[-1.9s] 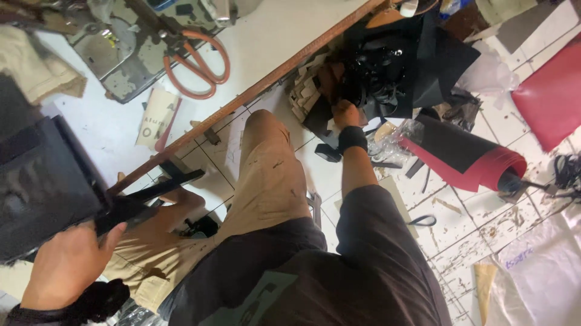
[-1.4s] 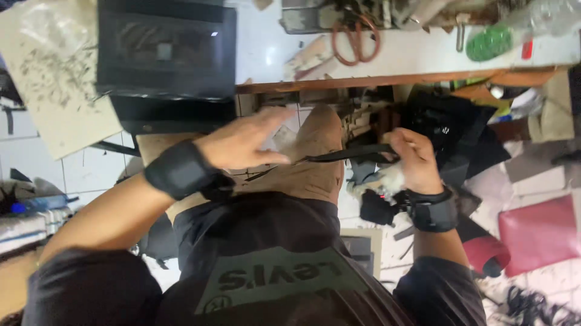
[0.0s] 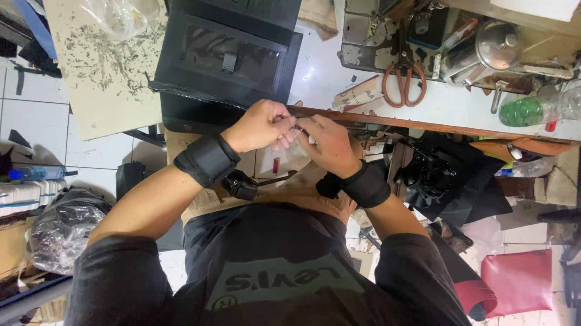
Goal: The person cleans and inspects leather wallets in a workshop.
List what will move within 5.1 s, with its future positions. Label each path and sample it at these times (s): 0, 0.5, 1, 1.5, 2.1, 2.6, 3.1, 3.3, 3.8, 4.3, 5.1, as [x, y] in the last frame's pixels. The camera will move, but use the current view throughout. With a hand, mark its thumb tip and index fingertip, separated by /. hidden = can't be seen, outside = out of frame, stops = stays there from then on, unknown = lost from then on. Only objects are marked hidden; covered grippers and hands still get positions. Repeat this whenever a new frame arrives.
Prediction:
black leather wallet with clear windows: [231, 50] [223, 63] [215, 76] [214, 77] [213, 79] [216, 82] [217, 81] [217, 80] [217, 72] [211, 78] [210, 80]
black wrist strap with metal clip: [299, 128] [305, 114] [270, 124] [266, 134] [267, 153] [257, 156] [266, 167] [268, 172] [247, 147] stops
stained white cloth: hidden hidden hidden hidden hidden hidden hidden hidden [293, 118] [275, 114] [276, 114]
left hand: [294, 121]/[292, 131] [265, 117]/[275, 97] [259, 136]/[259, 118] [261, 131]/[261, 132] [253, 138]/[259, 124] [245, 136]/[253, 122] [247, 134]/[254, 120] [250, 138]/[257, 123] [243, 140]/[256, 113] [240, 136]/[257, 113] [240, 136]/[258, 114]
right hand: [298, 133]/[297, 119] [304, 114]/[307, 110] [277, 126]/[279, 118] [267, 137]/[270, 128] [270, 136]/[272, 130] [259, 134]/[262, 134] [266, 133]/[264, 137] [268, 135]/[267, 141] [305, 114]/[302, 91] [272, 106]/[276, 94] [284, 116]/[273, 103]

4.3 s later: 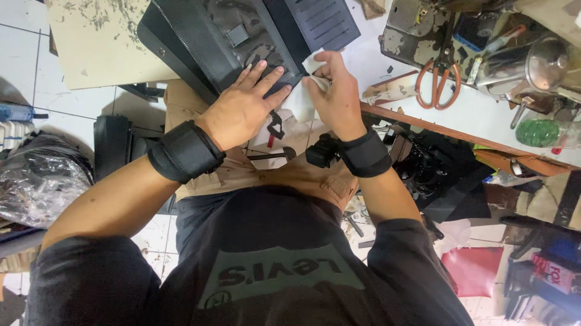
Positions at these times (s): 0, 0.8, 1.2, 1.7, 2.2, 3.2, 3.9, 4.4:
black leather wallet with clear windows: [247, 38] [246, 40] [247, 40] [247, 40] [253, 38] [259, 3] stops
stained white cloth: [306, 91] [308, 91] [304, 88] [316, 75] [353, 104] [474, 139] [409, 143] [421, 81]
small white cloth scrap: hidden hidden hidden hidden hidden hidden [455, 151] [481, 152]
left hand: [263, 110]/[287, 87] [263, 109]/[286, 87] [263, 110]/[286, 89] [262, 113]/[286, 89] [270, 79]/[289, 67] [414, 70]/[408, 75] [425, 135]/[424, 132] [433, 91]/[434, 65]
right hand: [305, 81]/[312, 68] [316, 95]/[307, 78] [313, 98]/[301, 80] [321, 91]/[311, 78] [362, 94]/[365, 83] [539, 159]/[539, 157] [465, 153]/[467, 151] [486, 154]/[506, 149]

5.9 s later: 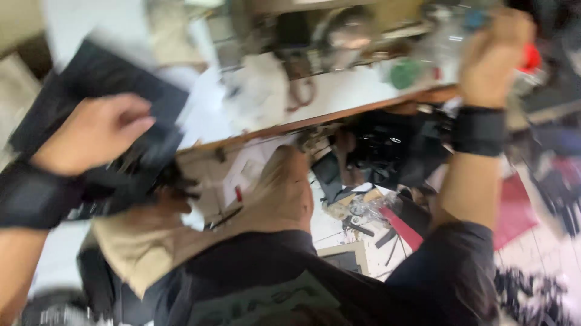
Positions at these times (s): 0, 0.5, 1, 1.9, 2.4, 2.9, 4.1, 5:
black leather wallet with clear windows: [100, 122] [100, 122] [100, 122] [129, 110] [148, 133] [99, 154] [51, 162] [43, 166]
clear plastic bottle with green bottom: [436, 50] [440, 40] [486, 61] [441, 57] [451, 37] [397, 67] stops
left hand: [151, 122]/[147, 108] [125, 128]/[118, 117] [114, 137]/[106, 123] [160, 113]/[179, 72] [173, 103]/[191, 59] [130, 143]/[125, 130] [123, 156]/[127, 153] [121, 154]/[124, 152]
right hand: [486, 43]/[493, 18] [488, 27]/[486, 24] [529, 92]/[520, 83] [492, 34]/[505, 26] [504, 33]/[492, 33] [436, 68]/[434, 57] [178, 129]/[175, 126] [183, 120]/[184, 118]

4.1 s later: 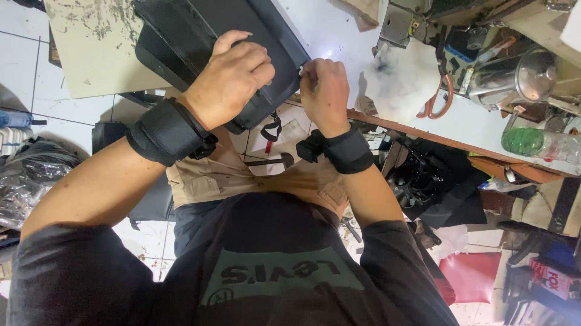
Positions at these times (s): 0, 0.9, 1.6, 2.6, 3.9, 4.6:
black leather wallet with clear windows: [227, 53] [223, 52] [209, 57] [253, 35] [249, 79] [257, 86]
small white cloth scrap: [302, 72] hidden hidden [312, 115] [308, 69] [328, 86]
left hand: [259, 78]/[264, 77] [262, 75]/[266, 75] [255, 63]/[280, 42] [185, 26]/[165, 15] [206, 30]/[196, 17] [208, 29]/[204, 19]
right hand: [305, 76]/[307, 72] [314, 70]/[315, 68] [303, 93]/[310, 91] [318, 110]/[317, 110] [314, 72]/[314, 68] [333, 88]/[334, 86]

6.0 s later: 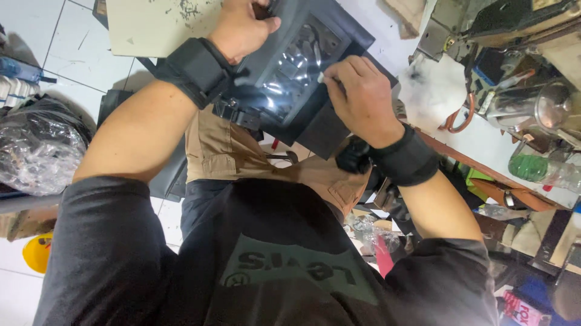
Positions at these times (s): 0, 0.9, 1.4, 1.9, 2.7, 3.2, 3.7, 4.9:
black leather wallet with clear windows: [304, 74] [310, 74] [303, 68] [298, 67] [301, 65] [298, 65] [314, 65] [339, 51]
small white cloth scrap: [321, 78] [329, 97] [356, 115] [358, 99] [368, 86] hidden hidden hidden
left hand: [280, 19]/[271, 11] [283, 24]/[272, 5] [270, 14]/[260, 2] [267, 15]/[261, 5] [271, 15]/[264, 8] [268, 17]/[262, 10] [267, 19]/[260, 12] [288, 10]/[273, 11]
right hand: [323, 84]/[324, 81] [341, 98]/[339, 95] [364, 115]/[365, 113] [364, 102]/[366, 101] [371, 89]/[375, 89] [422, 71]/[427, 70] [375, 88]/[394, 74] [424, 69]/[430, 56]

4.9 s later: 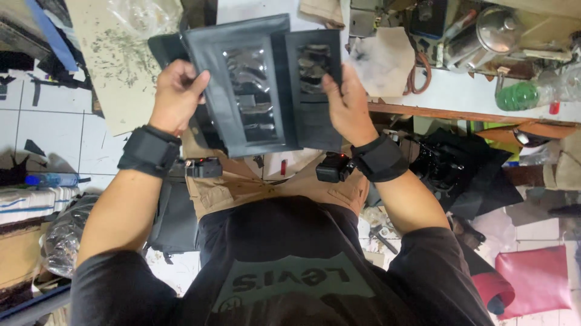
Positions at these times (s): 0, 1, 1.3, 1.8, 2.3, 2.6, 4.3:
black leather wallet with clear windows: [254, 89] [284, 73] [289, 72] [292, 78] [287, 78] [285, 80] [479, 279]
left hand: [207, 74]/[195, 80] [191, 54]/[190, 55] [212, 76]/[205, 77] [234, 91]/[194, 65] [231, 90]/[198, 66] [229, 92]/[198, 66] unknown
right hand: [324, 76]/[326, 63] [352, 63]/[355, 50] [358, 61]/[364, 59] [355, 63]/[357, 56] [350, 65]/[352, 58] [349, 66]/[350, 59] [501, 295]/[506, 297]

